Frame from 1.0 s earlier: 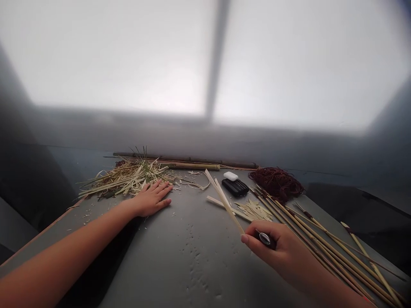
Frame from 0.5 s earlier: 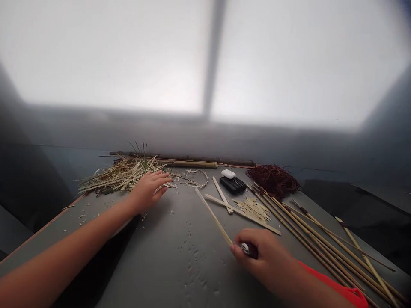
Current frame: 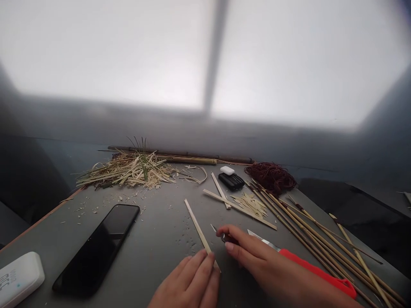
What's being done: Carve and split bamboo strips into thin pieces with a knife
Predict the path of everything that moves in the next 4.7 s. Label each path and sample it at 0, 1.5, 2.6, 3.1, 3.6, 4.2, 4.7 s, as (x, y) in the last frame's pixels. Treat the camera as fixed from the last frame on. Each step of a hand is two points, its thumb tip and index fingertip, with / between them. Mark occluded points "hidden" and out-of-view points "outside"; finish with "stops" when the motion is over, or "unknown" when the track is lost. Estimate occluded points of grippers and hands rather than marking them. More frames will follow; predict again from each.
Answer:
small red-handled carving knife: (226, 238) (209, 246) (183, 202) (192, 227) (198, 233) (187, 221) (184, 215)
pale flat bamboo strip: hidden (200, 240) (198, 237) (199, 242) (202, 249) stops
right hand: (226, 242)/(217, 236) (221, 258)/(208, 250) (186, 207)/(183, 206) (199, 233)/(191, 231) (209, 247)/(201, 245) (195, 228)/(191, 227) (189, 222)/(185, 222)

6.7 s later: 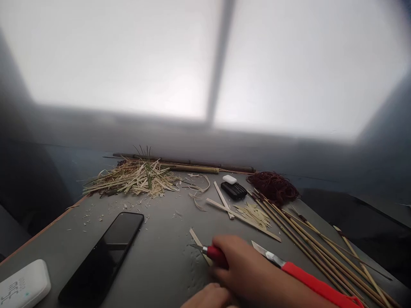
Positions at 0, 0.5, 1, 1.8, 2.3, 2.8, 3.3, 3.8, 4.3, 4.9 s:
small red-handled carving knife: (213, 252) (254, 217) (249, 210) (269, 220) (271, 235) (260, 213) (229, 201) (223, 232) (218, 227) (216, 230)
pale flat bamboo strip: (205, 253) hidden hidden (259, 221) (273, 236) (268, 238) stops
long pale bamboo strip: (243, 219) (243, 219) (243, 219) (253, 225) (273, 243) (267, 234) stops
bamboo strip with green back: (223, 199) (223, 199) (223, 199) (223, 199) (223, 199) (223, 199) (217, 195) (192, 213) (192, 201) (187, 212)
curled bamboo shavings: (200, 191) (200, 191) (200, 191) (204, 190) (204, 191) (159, 165) hidden hidden hidden hidden
right hand: (218, 269)/(221, 266) (253, 228)/(258, 229) (248, 219)/(252, 218) (278, 235)/(276, 231) (291, 249)/(281, 241) (257, 222)/(264, 221) (233, 211)/(232, 209) (208, 240)/(221, 243) (220, 225)/(212, 236) (211, 229)/(212, 236)

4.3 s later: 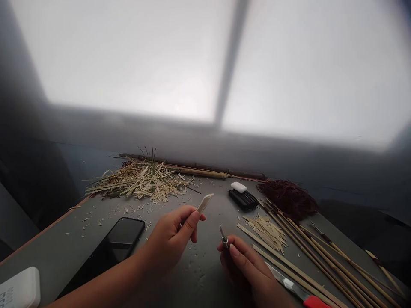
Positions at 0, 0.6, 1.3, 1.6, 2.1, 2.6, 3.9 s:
small red-handled carving knife: (227, 246) (224, 248) (232, 237) (242, 242) (267, 252) (268, 264) hidden
bamboo strip with green back: (198, 211) (193, 226) (213, 257) (230, 255) (223, 251) (225, 255) (175, 271)
left hand: (199, 212)/(205, 224) (202, 231)/(219, 225) (219, 258)/(230, 253) (221, 266)/(244, 252) (227, 262)/(237, 248) (219, 262)/(241, 259) (211, 277)/(231, 275)
right hand: (230, 244)/(220, 254) (219, 247)/(219, 254) (231, 249)/(225, 237) (255, 248)/(244, 242) (273, 246)/(243, 237) (243, 256)/(234, 260) (255, 263)/(238, 271)

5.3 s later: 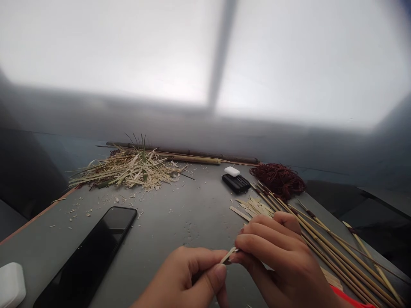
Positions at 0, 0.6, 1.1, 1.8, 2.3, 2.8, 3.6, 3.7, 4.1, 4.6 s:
small red-handled carving knife: hidden (285, 223) (253, 236) (226, 247) hidden hidden hidden hidden hidden hidden
bamboo strip with green back: (225, 258) (223, 249) (161, 238) (146, 215) (208, 236) (211, 241) (212, 247) (212, 248) (214, 244) (220, 251)
thin green bamboo sliver: hidden (232, 253) (195, 259) (165, 264) (166, 275) stops
left hand: (234, 264)/outside (233, 248)/(233, 267) (178, 191)/(181, 192) (156, 177)/(160, 172) (213, 238)/(218, 239) (215, 245)/(222, 245) (213, 252)/(224, 257) (212, 254)/(223, 258) (215, 251)/(223, 258) (221, 258)/(227, 275)
right hand: (238, 241)/(246, 263) (246, 238)/(241, 253) unknown

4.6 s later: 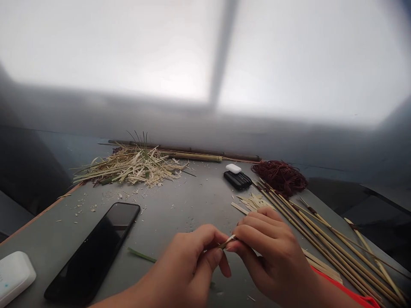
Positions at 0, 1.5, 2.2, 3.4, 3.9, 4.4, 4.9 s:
small red-handled carving knife: hidden hidden hidden (246, 245) (234, 237) (229, 255) (236, 251)
bamboo strip with green back: (222, 245) (174, 249) (172, 253) (222, 253) (214, 241) (161, 264) (212, 251)
right hand: (232, 236)/(242, 255) (244, 240)/(228, 248) (235, 242)/(225, 253) (229, 250)/(233, 244) (236, 245)/(226, 239) (229, 256)/(229, 257) (230, 254)/(228, 260)

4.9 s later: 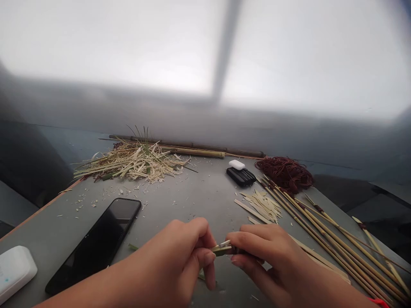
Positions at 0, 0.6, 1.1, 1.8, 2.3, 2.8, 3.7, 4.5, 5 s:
small red-handled carving knife: (241, 251) (271, 243) (255, 251) (255, 242) (273, 249) (277, 243) (277, 242) (259, 248) (248, 248)
bamboo strip with green back: (216, 251) (185, 248) (176, 239) (182, 233) (217, 236) (220, 234) (218, 236) (179, 251) (168, 249)
left hand: (211, 253)/(212, 265) (217, 255)/(223, 271) (201, 251)/(213, 265) (201, 229)/(203, 247) (202, 234)/(221, 239) (205, 236)/(226, 244) (207, 235)/(227, 239) (197, 247)/(220, 256) (192, 248)/(206, 264)
right hand: (235, 254)/(232, 260) (258, 252)/(241, 242) (260, 250)/(240, 237) (258, 251)/(247, 230) (275, 252)/(264, 230) (283, 245)/(270, 229) (282, 240)/(266, 225) (263, 245)/(250, 233) (256, 249)/(242, 238)

